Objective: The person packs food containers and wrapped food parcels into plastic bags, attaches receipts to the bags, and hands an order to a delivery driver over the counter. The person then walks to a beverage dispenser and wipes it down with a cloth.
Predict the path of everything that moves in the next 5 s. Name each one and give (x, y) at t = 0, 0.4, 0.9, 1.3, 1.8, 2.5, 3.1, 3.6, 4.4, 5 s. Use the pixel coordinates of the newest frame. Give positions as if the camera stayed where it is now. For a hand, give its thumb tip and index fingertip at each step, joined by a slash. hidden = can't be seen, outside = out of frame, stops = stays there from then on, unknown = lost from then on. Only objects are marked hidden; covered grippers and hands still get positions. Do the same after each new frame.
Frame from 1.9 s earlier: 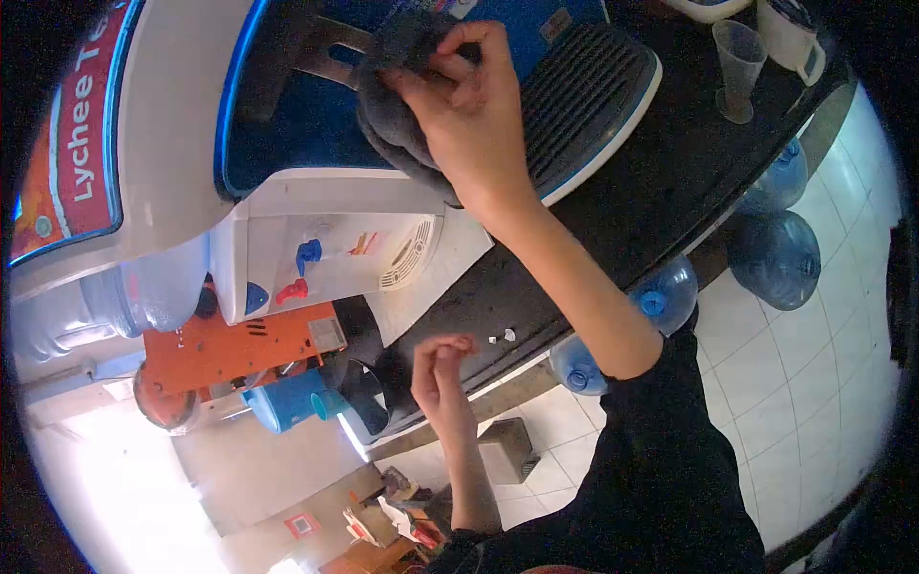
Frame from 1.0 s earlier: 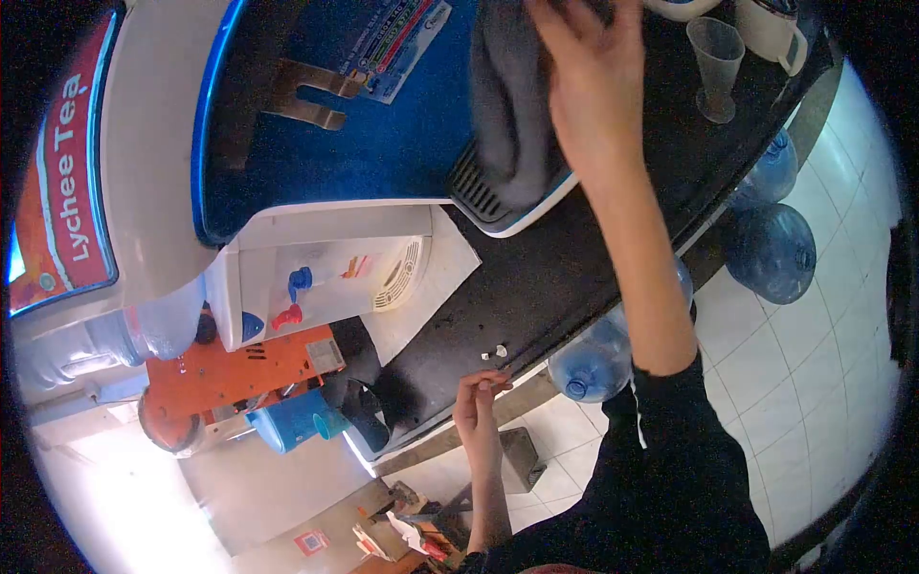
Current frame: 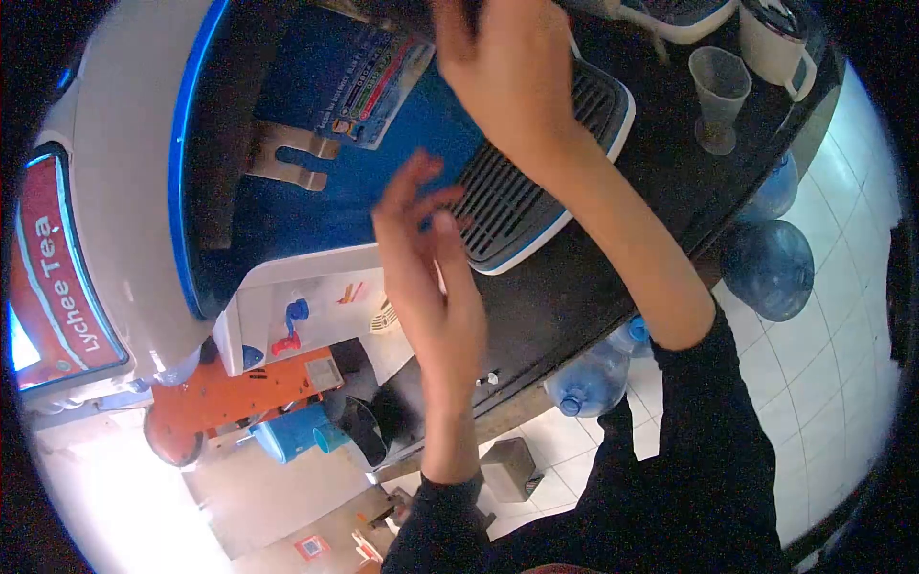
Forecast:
dark grey cloth: (409, 14) (515, 105) (508, 106) (568, 116) (548, 110) (495, 93) (482, 97) (480, 114) (483, 93) (477, 116)
left hand: (441, 216)/(420, 167) (525, 375)/(532, 360) (520, 454)/(522, 442) (569, 475)/(567, 469) (388, 226)/(402, 199) (360, 29)/(354, 20) (361, 35)/(352, 25) (358, 34)/(354, 19) (357, 38)/(345, 26) (364, 27)/(360, 21)
right hand: outside (529, 91)/(526, 58) (544, 61)/(534, 3) (609, 119)/(631, 100) (582, 67)/(585, 33) outside outside outside outside (426, 11)/outside

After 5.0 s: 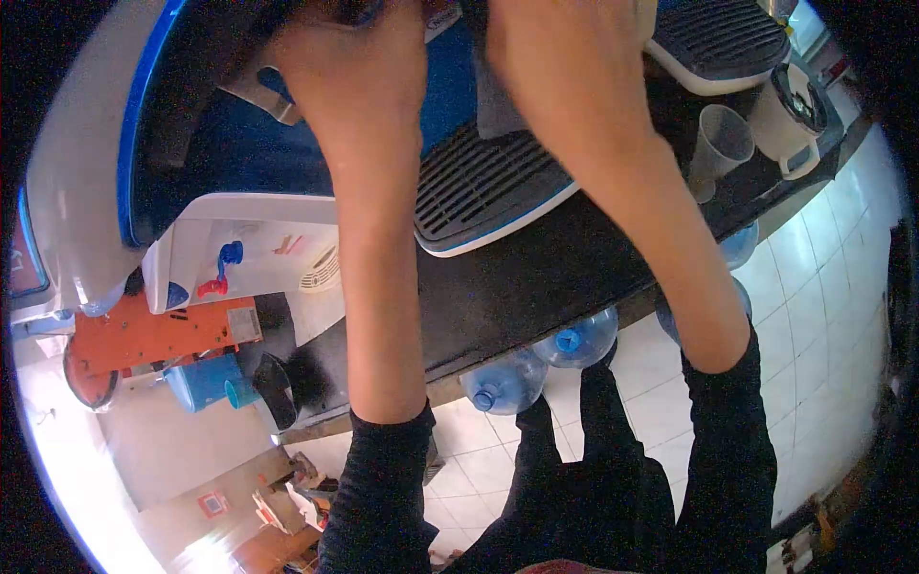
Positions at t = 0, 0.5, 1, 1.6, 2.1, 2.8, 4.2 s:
dark grey cloth: (495, 93) (494, 90) (504, 92) (510, 80) (518, 86) (516, 96) outside

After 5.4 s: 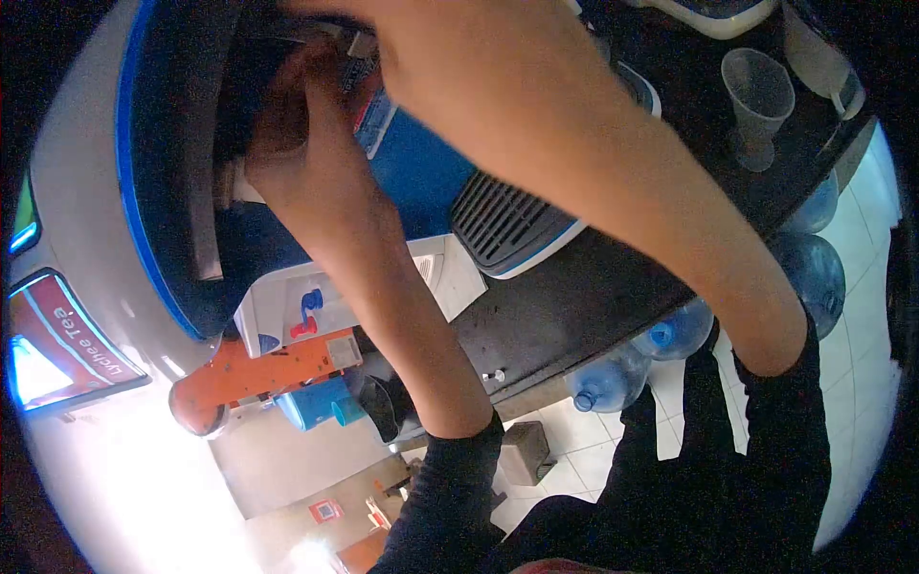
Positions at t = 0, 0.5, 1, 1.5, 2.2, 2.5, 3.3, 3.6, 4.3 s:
dark grey cloth: (287, 24) (284, 23) (297, 39) (289, 54) (289, 42) (293, 45) (287, 47) (342, 86) (493, 218)
left hand: (324, 62)/(316, 46) (314, 62)/(312, 44) (325, 63)/(324, 50) (322, 61)/(315, 49) (315, 59)/(319, 45) (340, 57)/(304, 42) (318, 63)/(320, 45) (319, 47)/(287, 43) (585, 479)/(581, 465)
right hand: (367, 42)/(346, 8) (380, 44)/(337, 14) (376, 61)/(326, 16) (364, 73)/(311, 26) (373, 67)/(322, 24) (384, 46)/(340, 1) (387, 48)/(347, 6) (361, 66)/(323, 14) (484, 318)/(503, 225)

